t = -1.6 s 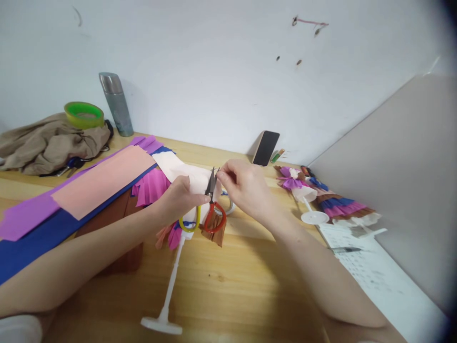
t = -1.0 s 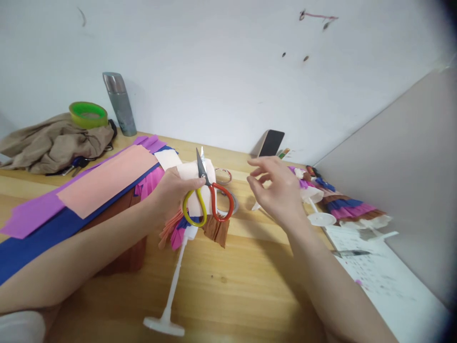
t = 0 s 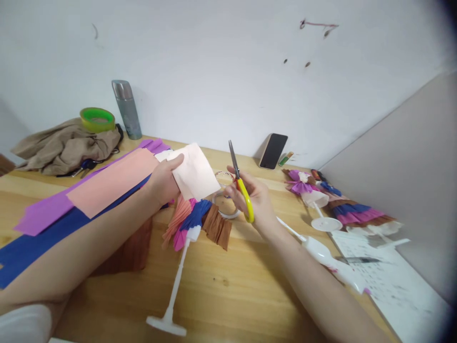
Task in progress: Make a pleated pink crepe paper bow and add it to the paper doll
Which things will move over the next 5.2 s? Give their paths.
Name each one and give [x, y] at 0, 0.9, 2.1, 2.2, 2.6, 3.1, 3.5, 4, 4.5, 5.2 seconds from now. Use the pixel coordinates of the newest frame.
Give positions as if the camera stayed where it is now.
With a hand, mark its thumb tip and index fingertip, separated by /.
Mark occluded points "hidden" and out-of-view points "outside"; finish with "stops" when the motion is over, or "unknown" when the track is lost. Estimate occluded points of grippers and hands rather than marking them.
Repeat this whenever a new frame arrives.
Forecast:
scissors with red and yellow handles: [240, 184] [240, 187] [239, 189] [244, 187] [235, 202] [233, 199] [231, 197] [232, 199] [231, 199] [228, 202]
pale pink folded crepe paper: [194, 172] [206, 189] [190, 172] [189, 171] [178, 154] [185, 161] [187, 164] [187, 164] stops
left hand: [185, 154]/[197, 155] [199, 163]/[219, 171] unknown
right hand: [224, 186]/[226, 171] [216, 191]/[227, 183] [223, 187]/[220, 180] [229, 189]/[222, 179] [247, 197]/[215, 211] [244, 190]/[226, 217] [240, 190]/[214, 207] [236, 194]/[215, 208] [238, 190]/[218, 211] [231, 192]/[219, 211]

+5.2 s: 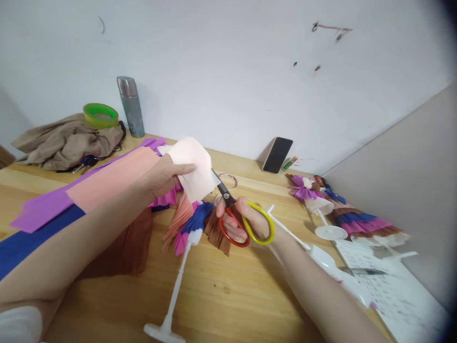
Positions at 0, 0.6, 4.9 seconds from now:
right hand: [238, 197]/[223, 215] [247, 194]/[229, 220] [239, 192]/[222, 219]

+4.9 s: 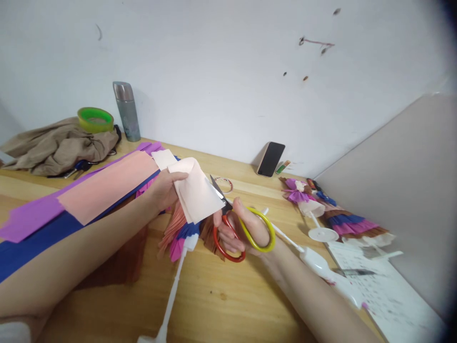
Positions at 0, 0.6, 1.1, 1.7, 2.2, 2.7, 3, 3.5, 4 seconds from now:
scissors with red and yellow handles: [233, 214] [238, 213] [241, 203] [239, 205] [240, 204] [232, 226] [221, 225] [223, 223] [231, 219]
pale pink folded crepe paper: hidden [193, 186] [209, 210] [209, 212] [198, 192] [190, 176] [193, 174] [194, 172] [190, 182]
right hand: [234, 197]/[217, 224] [239, 213]/[229, 224] [220, 207]/[227, 206] [226, 208]/[229, 212] [231, 197]/[225, 216] [244, 219]/[214, 242] [228, 215]/[203, 238] [228, 217]/[205, 233] [239, 208]/[211, 228]

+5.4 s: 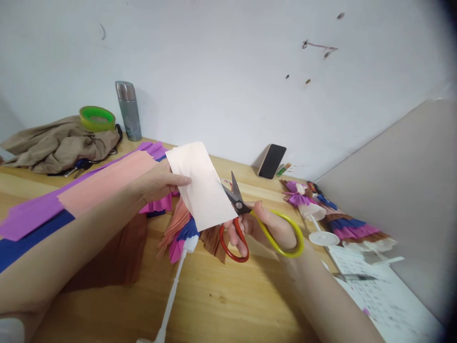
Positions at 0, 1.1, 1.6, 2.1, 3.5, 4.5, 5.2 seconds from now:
pale pink folded crepe paper: [201, 185] hidden [206, 193] [208, 195] [203, 192] [203, 196] [206, 202]
right hand: [255, 201]/[235, 236] [244, 202]/[234, 243] [251, 202]/[245, 240] [252, 203]/[239, 238] [240, 203]/[235, 235] [239, 192]/[239, 235] [241, 194]/[237, 245]

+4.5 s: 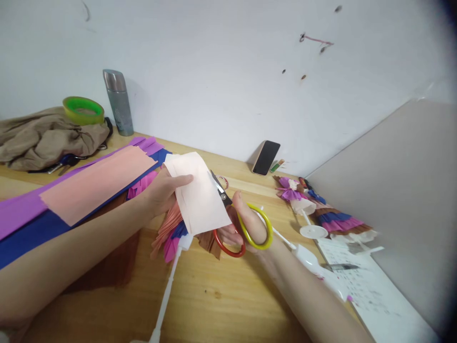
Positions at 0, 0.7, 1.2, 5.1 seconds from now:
left hand: [201, 178]/[203, 172] [205, 182]/[210, 180] [198, 181]/[205, 174] [191, 165]/[194, 161]
right hand: [234, 189]/[234, 232] [237, 191]/[232, 242] [237, 192]/[233, 235] [235, 200]/[223, 240]

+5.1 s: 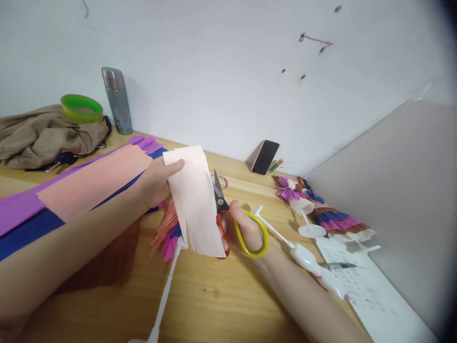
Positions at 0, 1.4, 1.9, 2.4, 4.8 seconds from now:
scissors with red and yellow handles: [228, 212] [231, 209] [228, 212] [230, 214] [260, 222]
pale pink folded crepe paper: [195, 200] [203, 207] [195, 208] hidden hidden
left hand: [190, 163]/[193, 160] [191, 171]/[203, 169] [189, 159]/[202, 169] unknown
right hand: [234, 198]/[222, 239] [236, 196]/[228, 234] [232, 200]/[215, 219] [242, 199]/[223, 235] [293, 226]/[238, 244]

